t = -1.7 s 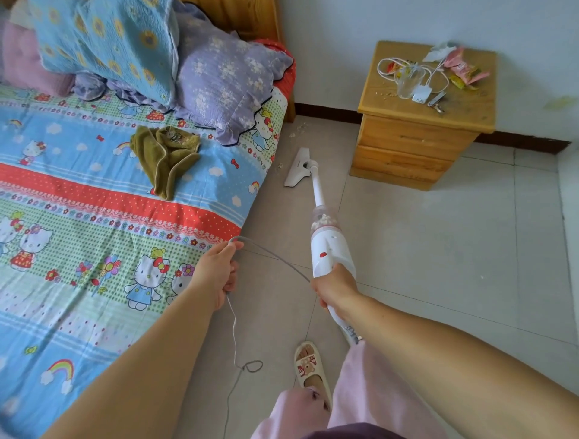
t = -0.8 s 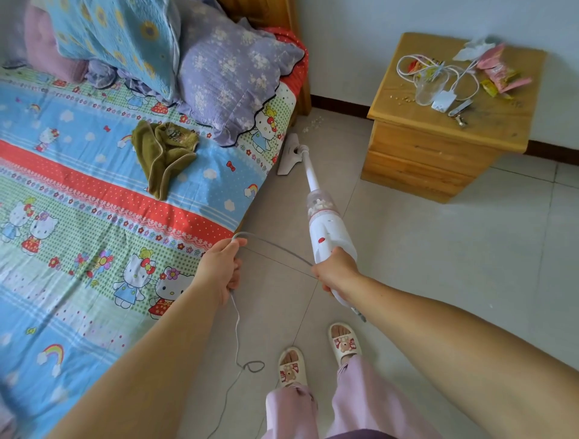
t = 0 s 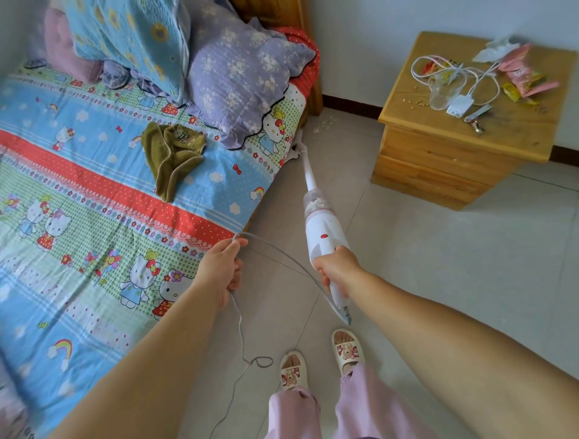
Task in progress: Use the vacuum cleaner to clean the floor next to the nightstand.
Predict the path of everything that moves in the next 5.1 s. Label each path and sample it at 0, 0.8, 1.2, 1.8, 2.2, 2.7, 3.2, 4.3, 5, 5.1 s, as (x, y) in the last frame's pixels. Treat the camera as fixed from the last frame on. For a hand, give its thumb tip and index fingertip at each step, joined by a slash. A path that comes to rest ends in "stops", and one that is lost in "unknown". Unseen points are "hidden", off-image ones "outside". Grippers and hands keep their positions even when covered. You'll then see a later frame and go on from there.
white stick vacuum cleaner: (324, 230) (298, 233) (291, 269) (288, 244) (293, 222) (296, 210) (296, 194) (318, 193) (340, 180) (339, 184)
grey power cord: (239, 235) (217, 243) (220, 243) (205, 244) (202, 243) (207, 234) (206, 225) (226, 217) (241, 216) (240, 217)
left hand: (236, 241)/(248, 242) (214, 252)/(228, 251) (220, 247)/(232, 249) (203, 253)/(217, 253) (201, 255)/(215, 255) (207, 245)/(221, 243) (207, 237)/(220, 237) (226, 226)/(237, 226) (240, 223)/(252, 225) (239, 224)/(252, 226)
right hand: (320, 267)/(323, 260) (296, 265)/(294, 256) (282, 311)/(284, 306) (277, 272)/(279, 266) (281, 248)/(283, 248) (281, 232)/(283, 234) (282, 211)/(285, 213) (314, 221)/(311, 206) (345, 200)/(344, 190) (344, 207)/(343, 199)

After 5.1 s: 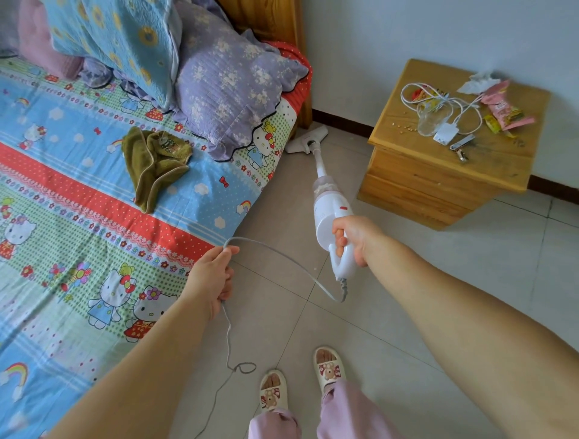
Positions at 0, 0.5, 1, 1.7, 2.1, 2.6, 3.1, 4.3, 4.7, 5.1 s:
white stick vacuum cleaner: (332, 210) (341, 202) (294, 203) (228, 176) (239, 163) (245, 173) (252, 234) outside outside outside
grey power cord: (228, 241) (233, 235) (216, 209) (162, 178) (167, 168) (178, 175) (187, 217) outside outside outside
left hand: (227, 249)/(240, 250) (231, 243)/(244, 244) (215, 217)/(227, 218) (160, 186)/(173, 188) (165, 177)/(176, 180) (174, 183)/(187, 187) (187, 223)/(199, 224) outside outside outside
right hand: (336, 233)/(336, 225) (345, 223)/(340, 207) (284, 226)/(284, 223) (208, 189)/(209, 192) (218, 175)/(216, 175) (226, 190)/(228, 184) (243, 258)/(243, 245) outside outside outside

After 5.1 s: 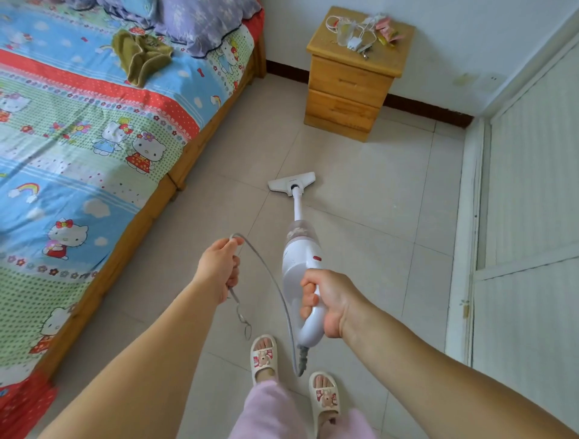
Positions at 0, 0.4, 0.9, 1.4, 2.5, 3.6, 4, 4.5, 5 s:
white stick vacuum cleaner: (302, 257) (296, 235) (307, 247) (376, 288) (430, 285) outside outside outside outside
grey power cord: (234, 235) (223, 240) (233, 225) (299, 235) (321, 252) (208, 349) (251, 396) (260, 402) (210, 367)
left hand: (234, 241)/(244, 243) (222, 247)/(235, 248) (233, 231)/(245, 233) (298, 243)/(310, 245) (319, 263)/(328, 264) (201, 355)/(215, 365) (242, 401)/(256, 413) (252, 404)/(263, 426) (202, 374)/(213, 386)
right hand: (304, 290)/(312, 285) (296, 256)/(295, 234) (308, 275)/(310, 272) (363, 315)/(367, 315) (418, 299)/(403, 280) outside outside outside outside

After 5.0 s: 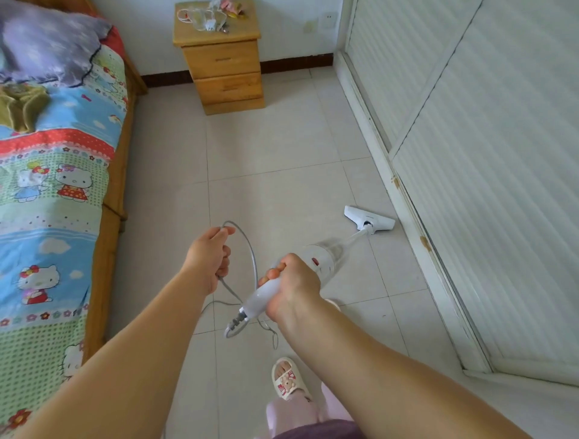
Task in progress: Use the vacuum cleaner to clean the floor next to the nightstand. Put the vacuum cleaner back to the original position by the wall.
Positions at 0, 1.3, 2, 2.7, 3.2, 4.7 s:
white stick vacuum cleaner: (309, 262) (204, 306) (227, 276) (241, 263) (243, 261) (211, 272)
grey power cord: (226, 223) (152, 321) (194, 294) (212, 278) (221, 279) (160, 284)
left hand: (224, 232)/(235, 233) (163, 316)/(173, 320) (232, 273)/(234, 301) (257, 269)/(256, 282) (257, 265)/(256, 280) (180, 256)/(198, 273)
right hand: (274, 269)/(285, 274) (224, 296)/(218, 324) (240, 277)/(245, 303) (258, 279)/(258, 292) (262, 275)/(260, 287) (172, 267)/(176, 279)

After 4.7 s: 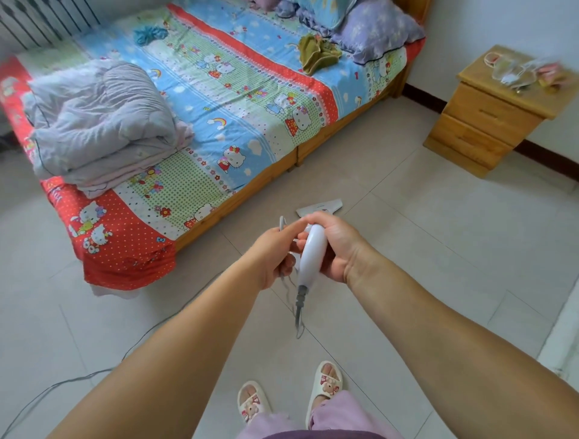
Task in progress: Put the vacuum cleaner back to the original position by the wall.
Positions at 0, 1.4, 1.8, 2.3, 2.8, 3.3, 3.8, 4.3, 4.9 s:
white stick vacuum cleaner: (312, 249) (198, 165) (196, 169) (196, 140) (147, 135) outside outside outside outside
grey power cord: (282, 223) (126, 134) (108, 178) (126, 197) (35, 216) outside outside outside outside
left hand: (308, 220)/(306, 241) (161, 137)/(155, 141) (139, 106)/(145, 114) (139, 197)/(141, 205) (41, 220)/(68, 231) outside outside outside outside
right hand: (298, 221)/(292, 230) (168, 142)/(160, 124) (153, 144)/(140, 123) (165, 98)/(170, 89) (95, 77)/(106, 62) outside outside outside outside

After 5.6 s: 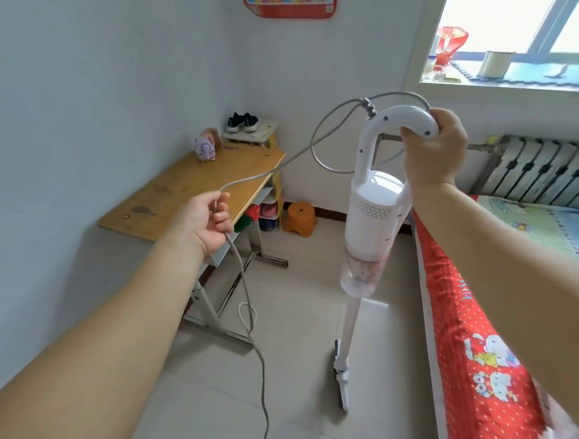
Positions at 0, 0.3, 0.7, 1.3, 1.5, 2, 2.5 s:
white stick vacuum cleaner: (372, 217) (372, 175) (382, 120) (368, 92) (363, 91) (369, 94) (377, 95)
grey power cord: (223, 189) (284, 117) (321, 75) (326, 82) (327, 80) (337, 82) (348, 94)
left hand: (222, 196)/(229, 200) (282, 124)/(291, 122) (319, 82)/(327, 77) (325, 87)/(329, 83) (327, 84)/(330, 80) (336, 85)/(340, 82) (348, 97)/(351, 95)
right hand: (405, 124)/(412, 116) (408, 88)/(416, 89) (409, 56)/(421, 54) (378, 53)/(388, 48) (371, 57)/(382, 52) (380, 67)/(387, 65) (387, 68)/(393, 69)

